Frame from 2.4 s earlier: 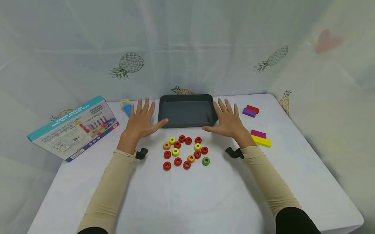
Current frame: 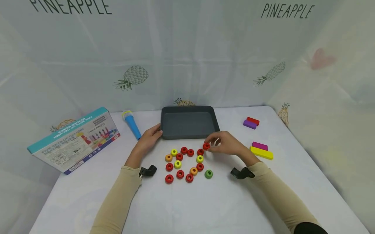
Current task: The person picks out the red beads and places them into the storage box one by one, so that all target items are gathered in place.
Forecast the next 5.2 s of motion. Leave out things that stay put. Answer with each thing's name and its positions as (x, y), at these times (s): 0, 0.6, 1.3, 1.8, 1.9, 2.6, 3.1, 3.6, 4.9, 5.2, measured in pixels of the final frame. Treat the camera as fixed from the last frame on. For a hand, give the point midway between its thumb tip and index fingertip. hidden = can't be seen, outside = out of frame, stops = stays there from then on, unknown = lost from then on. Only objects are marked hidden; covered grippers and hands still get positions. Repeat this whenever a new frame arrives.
red bead: (206, 146) (201, 127) stops
red bead: (200, 152) (200, 152) (200, 152) (200, 152) (200, 152) (200, 152) (200, 152) (200, 152) (198, 125) (199, 121)
right hand: (207, 148) (203, 128) (203, 130) (203, 130) (204, 129) (203, 145) (202, 153) (202, 153) (200, 125) (201, 122)

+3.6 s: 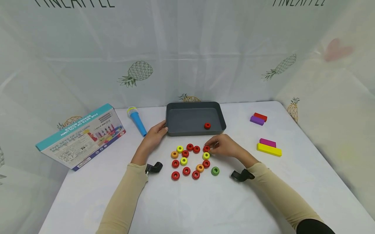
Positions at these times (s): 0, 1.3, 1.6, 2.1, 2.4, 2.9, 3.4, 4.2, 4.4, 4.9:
red bead: (206, 149) (204, 122) (204, 118) stops
right hand: (208, 151) (206, 122) (207, 118) (207, 118) (208, 118) (208, 116) (204, 121) (197, 149) stops

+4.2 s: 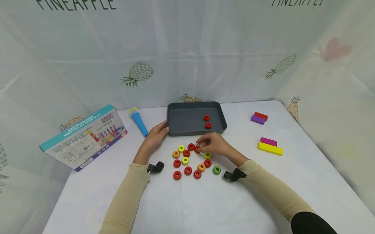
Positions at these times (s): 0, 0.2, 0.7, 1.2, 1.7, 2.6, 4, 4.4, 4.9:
red bead: (197, 149) (197, 149) (197, 149) (197, 142) (195, 129) (199, 125) hidden (199, 126) (199, 126)
right hand: (198, 149) (198, 151) (198, 151) (197, 144) (196, 131) (200, 125) (194, 132) (193, 145) (192, 149)

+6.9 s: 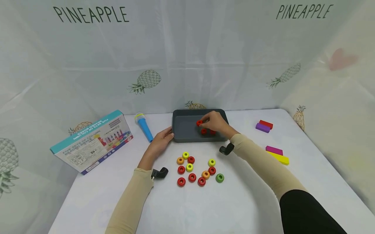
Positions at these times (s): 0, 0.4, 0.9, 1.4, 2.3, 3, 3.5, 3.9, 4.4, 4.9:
red bead: (191, 160) (191, 160) (191, 160) (191, 160) (191, 160) (191, 160) (192, 160) (193, 157) (191, 148) (191, 138)
right hand: (201, 125) (203, 125) (203, 125) (201, 124) (192, 153) (191, 161) (192, 163) (192, 160) (192, 151) (191, 140)

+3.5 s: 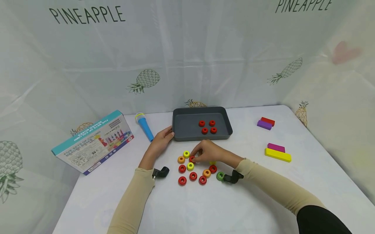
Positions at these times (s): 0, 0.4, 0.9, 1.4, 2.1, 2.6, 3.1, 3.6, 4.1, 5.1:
red bead: (192, 159) (193, 156) (192, 147) (191, 136) (194, 130) stops
red bead: (182, 168) (182, 168) (182, 168) (182, 168) (182, 168) (182, 168) (182, 168) (182, 168) (182, 168) (181, 158)
right hand: (192, 162) (193, 159) (192, 150) (191, 139) (195, 131) (196, 130) (194, 129) (186, 153) (183, 171) (183, 161)

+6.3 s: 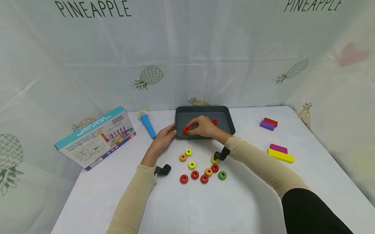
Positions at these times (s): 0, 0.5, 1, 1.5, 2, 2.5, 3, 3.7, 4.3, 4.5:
red bead: (184, 179) (184, 179) (184, 179) (184, 179) (184, 179) (184, 179) (185, 179) (188, 159) (192, 131) (192, 128)
right hand: (188, 131) (190, 131) (190, 132) (186, 136) (182, 158) (183, 180) (183, 183) (188, 162) (193, 133) (193, 129)

